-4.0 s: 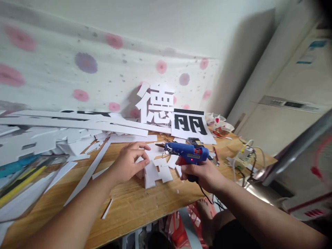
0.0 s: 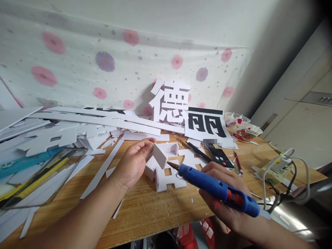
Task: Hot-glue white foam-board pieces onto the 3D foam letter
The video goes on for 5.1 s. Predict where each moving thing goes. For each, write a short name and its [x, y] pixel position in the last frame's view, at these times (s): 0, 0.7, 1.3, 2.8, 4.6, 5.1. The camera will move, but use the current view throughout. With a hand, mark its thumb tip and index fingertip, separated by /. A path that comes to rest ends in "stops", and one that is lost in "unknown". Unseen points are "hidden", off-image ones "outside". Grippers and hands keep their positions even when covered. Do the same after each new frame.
blue hot glue gun: [218, 188] [217, 189] [216, 192] [219, 194] hidden [312, 172]
small white foam-board piece: [159, 156] [159, 157] [159, 156] [158, 160] hidden [162, 164]
right hand: [205, 194]/[202, 194] [206, 194]/[202, 194] [204, 196]/[202, 197] [206, 199]/[202, 196] outside/[330, 156] unknown

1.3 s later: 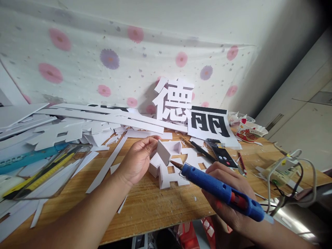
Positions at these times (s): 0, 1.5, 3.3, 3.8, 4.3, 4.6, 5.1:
blue hot glue gun: [222, 190] [224, 193] hidden [320, 175] stops
small white foam-board piece: [163, 153] [163, 158] hidden [166, 161] [168, 164] [171, 174] [167, 183]
right hand: [210, 194]/[207, 194] [211, 197]/[208, 194] outside unknown

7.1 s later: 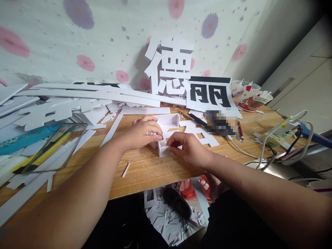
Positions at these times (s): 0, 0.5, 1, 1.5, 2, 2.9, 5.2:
left hand: [162, 137]/[162, 141] [162, 138]/[162, 140] [162, 138]/[162, 140] [162, 138]/[162, 141] [157, 150]/[162, 143] [156, 145]/[160, 144] [152, 140]/[161, 140]
right hand: [172, 149]/[168, 149] [171, 149]/[168, 150] [173, 149]/[170, 151] [173, 149]/[170, 151] [173, 149]/[170, 151] [174, 149]/[170, 152] [226, 200]/[202, 209]

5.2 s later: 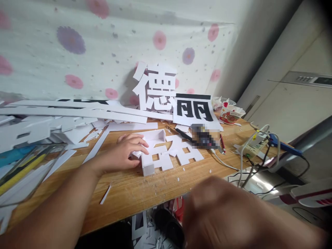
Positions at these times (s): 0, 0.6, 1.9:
left hand: [138, 158]/[148, 157] [146, 161]/[148, 159] [147, 161]/[145, 160]
right hand: [194, 224]/[170, 237] [153, 165]/[148, 168] [153, 166]/[150, 172]

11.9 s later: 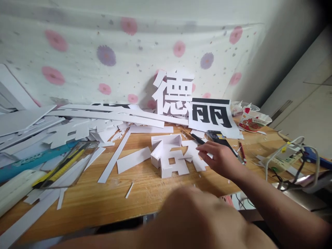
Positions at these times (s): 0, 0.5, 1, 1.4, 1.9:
black utility knife: [197, 139] [196, 136] [179, 129] [185, 129] [185, 129]
left hand: [235, 245]/outside [156, 154]/[157, 145] [154, 159]/[159, 146] stops
right hand: [201, 151]/[197, 151] [200, 142]/[198, 138] [185, 132]/[182, 127] [198, 141]/[196, 144] [210, 167]/[208, 166]

